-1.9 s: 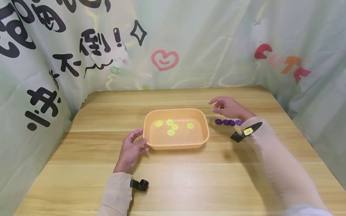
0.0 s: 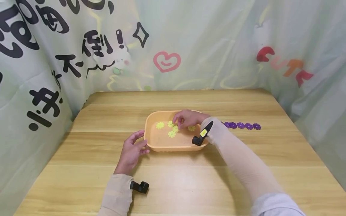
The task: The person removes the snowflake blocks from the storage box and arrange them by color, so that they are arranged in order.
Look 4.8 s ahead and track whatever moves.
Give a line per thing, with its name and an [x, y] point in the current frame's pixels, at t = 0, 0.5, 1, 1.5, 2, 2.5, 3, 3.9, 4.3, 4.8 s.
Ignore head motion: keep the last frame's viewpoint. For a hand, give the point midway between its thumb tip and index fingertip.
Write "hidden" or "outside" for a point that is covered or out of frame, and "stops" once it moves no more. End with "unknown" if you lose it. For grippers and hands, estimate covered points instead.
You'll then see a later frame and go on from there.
yellow snowflake block: [176, 129] [176, 129] [176, 129] [177, 130] [180, 125] [185, 120] [190, 116] [211, 115] [216, 119] [220, 125]
right hand: [179, 127] [179, 130] [181, 131] [181, 132] [180, 128] [186, 123] [191, 119] [211, 116] [218, 121] [222, 127]

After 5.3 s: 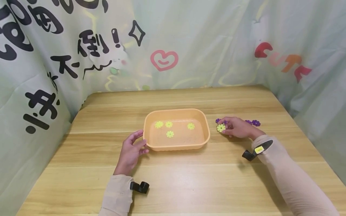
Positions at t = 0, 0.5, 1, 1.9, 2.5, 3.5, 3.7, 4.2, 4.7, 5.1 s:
right hand: [223, 129] [224, 131] [224, 132] [220, 125] [208, 115] [183, 123] [180, 126] [176, 132] stops

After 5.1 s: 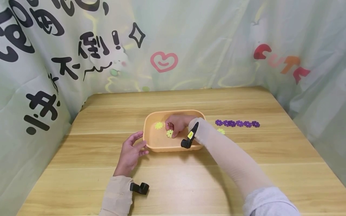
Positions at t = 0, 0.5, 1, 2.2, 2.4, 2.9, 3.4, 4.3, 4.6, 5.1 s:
yellow snowflake block: [170, 133] [171, 127] [173, 125] [188, 115] [194, 114] [206, 113] [216, 117] [225, 123] [227, 126] [228, 129]
right hand: [174, 135] [173, 131] [175, 128] [190, 117] [196, 116] [207, 115] [217, 118] [227, 125] [229, 128] [231, 131]

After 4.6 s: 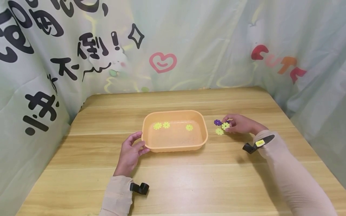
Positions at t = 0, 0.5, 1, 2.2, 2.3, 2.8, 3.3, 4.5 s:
right hand: [227, 128] [229, 130] [229, 132] [227, 125] [226, 124] [217, 117] [207, 116] [172, 125]

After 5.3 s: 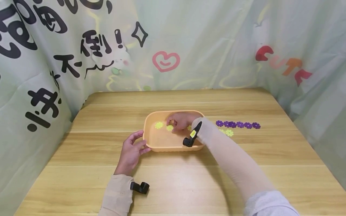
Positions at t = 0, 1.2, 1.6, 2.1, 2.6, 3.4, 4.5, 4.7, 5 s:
yellow snowflake block: [170, 128] [176, 126] [181, 122] [192, 118] [207, 117] [227, 125] [240, 129] [241, 131] [240, 132]
right hand: [173, 130] [177, 130] [182, 125] [194, 120] [209, 119] [229, 126] [241, 130] [243, 132] [242, 134]

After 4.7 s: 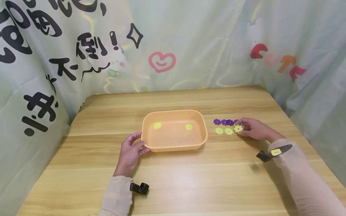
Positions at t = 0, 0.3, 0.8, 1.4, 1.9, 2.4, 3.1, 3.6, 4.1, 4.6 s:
yellow snowflake block: [157, 125] [157, 125] [157, 125] [157, 125] [157, 125] [157, 125] [157, 125] [157, 125] [161, 129] [164, 131]
right hand: [240, 130] [239, 132] [238, 133] [232, 122] [212, 111] [188, 112] [170, 124] [160, 127] [164, 130] [168, 133]

